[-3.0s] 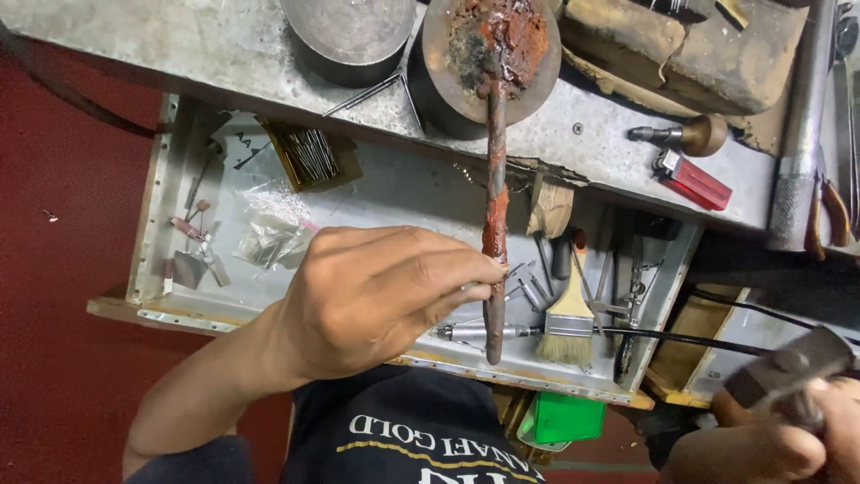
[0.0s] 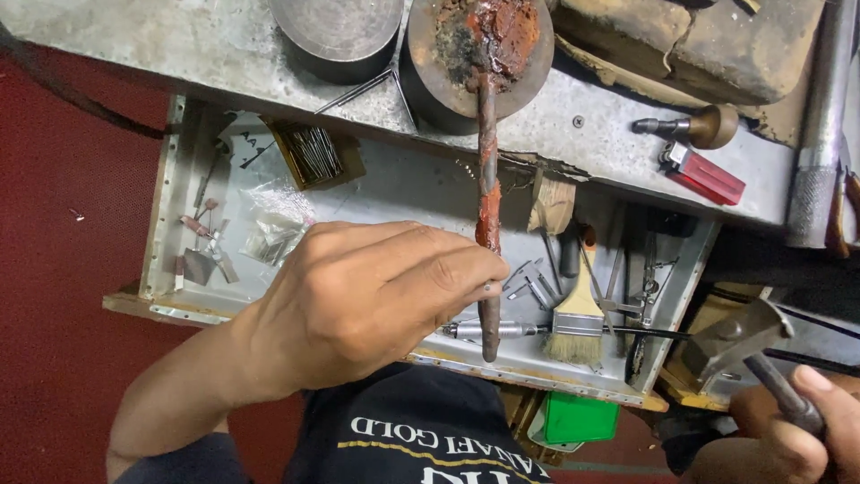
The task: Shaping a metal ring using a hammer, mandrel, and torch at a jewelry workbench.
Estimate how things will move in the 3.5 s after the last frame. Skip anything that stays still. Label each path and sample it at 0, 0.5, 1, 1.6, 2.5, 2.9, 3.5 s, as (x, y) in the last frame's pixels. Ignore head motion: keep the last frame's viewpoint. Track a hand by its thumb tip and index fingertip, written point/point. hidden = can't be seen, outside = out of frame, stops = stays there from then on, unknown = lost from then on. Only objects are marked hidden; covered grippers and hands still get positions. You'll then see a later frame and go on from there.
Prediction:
small steel hammer: (755, 360) (761, 359) (764, 272) (715, 261) (810, 251) (812, 296) (796, 294)
thin steel punch: (484, 285) (446, 274) (436, 261) (419, 258) (385, 265) (399, 291) (403, 295)
gold ring: hidden (479, 274) (469, 262) (460, 265) (428, 256) stops
left hand: (490, 278)/(496, 271) (467, 287)/(472, 265) (452, 267)/(445, 249) (432, 259)/(428, 250) (409, 274)/(409, 246) (431, 285)/(430, 261) (427, 290)/(433, 266)
right hand: (822, 409)/(804, 411) (784, 416)/(736, 435) (543, 284)/(601, 307) (496, 268)/(552, 292) (616, 259)/(659, 295) (657, 284)/(696, 318) (648, 282)/(689, 315)

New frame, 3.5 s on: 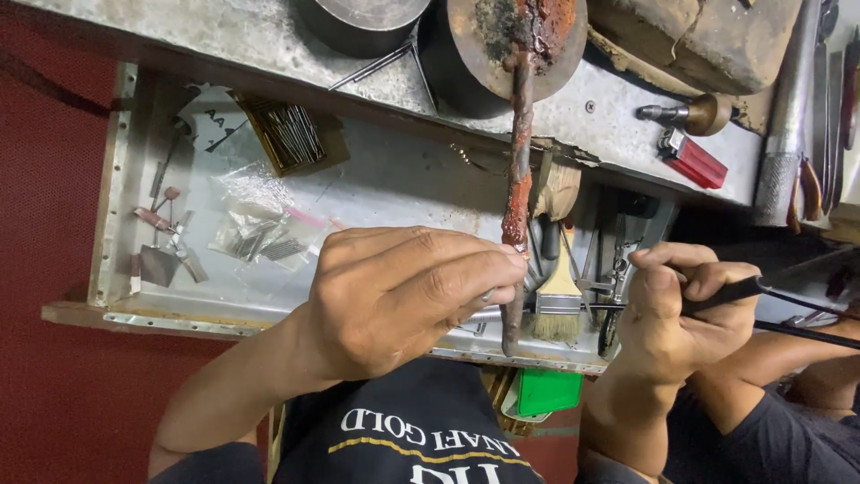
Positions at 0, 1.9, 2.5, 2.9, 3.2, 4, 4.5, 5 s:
small steel hammer: (800, 272) (808, 347) (768, 309) (757, 301) (744, 298) (709, 322) (702, 319) (696, 314)
thin steel punch: (484, 296) (451, 309) (463, 257) (469, 258) (471, 260) (486, 262) (484, 255) (491, 243)
gold ring: (520, 255) (516, 261) (499, 265) (499, 265) (500, 266) hidden hidden hidden
left hand: (512, 289)/(516, 263) (483, 303)/(489, 273) (478, 271)/(491, 250) (481, 269)/(495, 249) (484, 271)/(495, 251) (490, 263)/(500, 255) (498, 264)/(493, 251) (505, 261)/(492, 240)
right hand: (662, 266)/(699, 295) (806, 388)/(771, 362) (761, 354)/(749, 356) (753, 351)/(756, 317) (749, 344)/(757, 312) (760, 374)/(759, 334) (751, 369)/(758, 330) (749, 366)/(754, 326)

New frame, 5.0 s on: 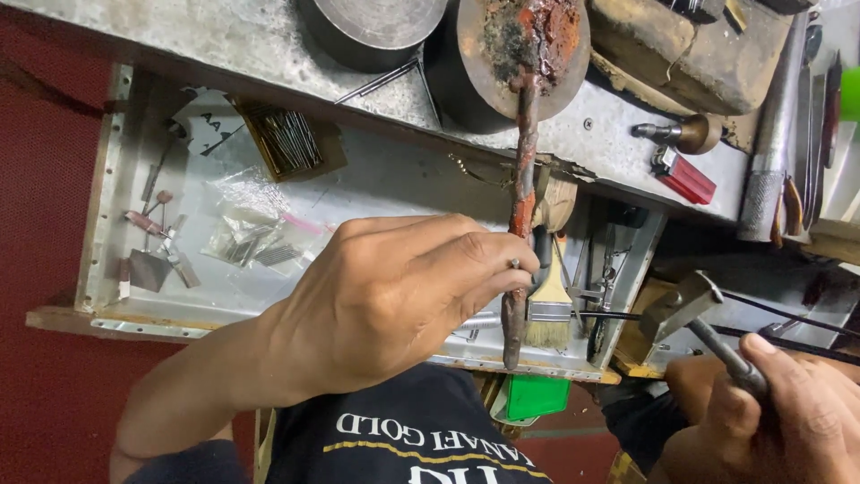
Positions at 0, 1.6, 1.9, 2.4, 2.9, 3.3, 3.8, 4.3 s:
small steel hammer: (701, 331) (748, 299) (731, 284) (701, 278) (690, 271) (681, 266) (701, 269) (694, 263)
thin steel punch: (515, 263) (346, 159) (366, 173) (344, 167) (328, 165) (365, 253) (439, 288) (445, 287)
thin steel punch: (376, 83) (376, 83) (376, 83) (368, 91) (402, 108) (425, 208) (502, 260) (514, 254)
left hand: (528, 281)/(517, 261) (347, 174)/(373, 179) (354, 114)/(383, 103) (302, 80)/(341, 80) (336, 91)/(356, 99) (434, 244)/(436, 221) (509, 280)/(527, 258) (514, 275)/(529, 255)
right hand: (755, 383)/(758, 343) (830, 373)/(802, 327) (773, 356)/(771, 318) (714, 352)/(739, 344) (732, 329)/(729, 301) (725, 315)/(723, 295) (742, 320)/(735, 298) (738, 320)/(732, 296)

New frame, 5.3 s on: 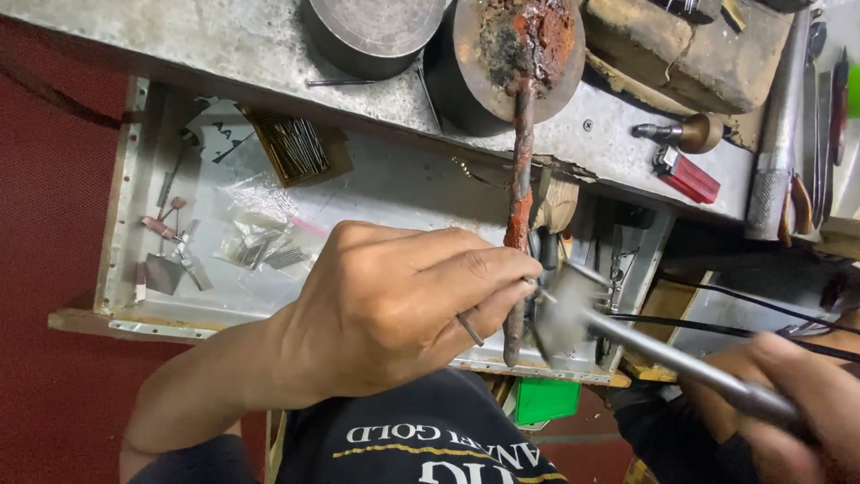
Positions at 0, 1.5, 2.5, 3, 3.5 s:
small steel hammer: (638, 343) (853, 270) (752, 160) (745, 174) (745, 174)
thin steel punch: (470, 329) (425, 376) (422, 341) (420, 325) (446, 325)
thin steel punch: (539, 288) hidden (507, 307) (525, 288) (535, 281)
left hand: (523, 284)/(522, 268) (451, 304)/(484, 306) (485, 307)/(480, 297) (495, 288)/(497, 266) (515, 282)/(502, 264)
right hand: (743, 407)/(769, 380) (847, 367)/(845, 326) (764, 197)/(771, 197) (715, 244)/(710, 254) (529, 276)/(531, 263)

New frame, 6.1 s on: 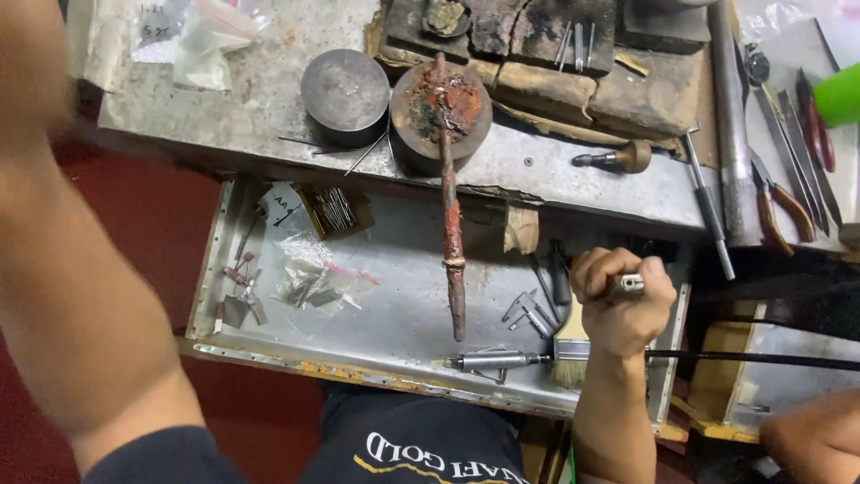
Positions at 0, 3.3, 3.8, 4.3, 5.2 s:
red lighter: (628, 284) (675, 199) stops
right hand: (651, 267)/(591, 294) (466, 315)/(461, 309) (468, 305)/(453, 287) (471, 298)/(458, 281) (474, 277)/(472, 271)

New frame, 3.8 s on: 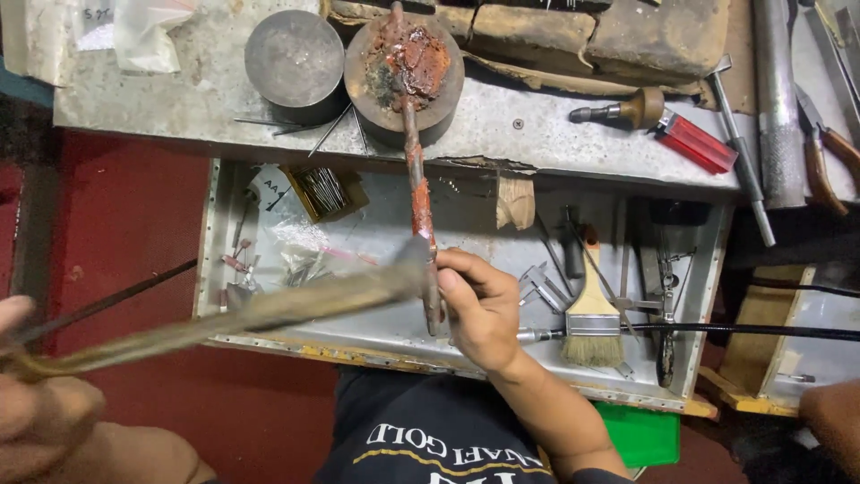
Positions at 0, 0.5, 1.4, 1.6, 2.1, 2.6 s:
gas torch with hose: hidden hidden (386, 106) (398, 103) (428, 100) (474, 103)
right hand: (445, 277)/(430, 258) (448, 270)/(435, 251) (443, 247)/(442, 240) stops

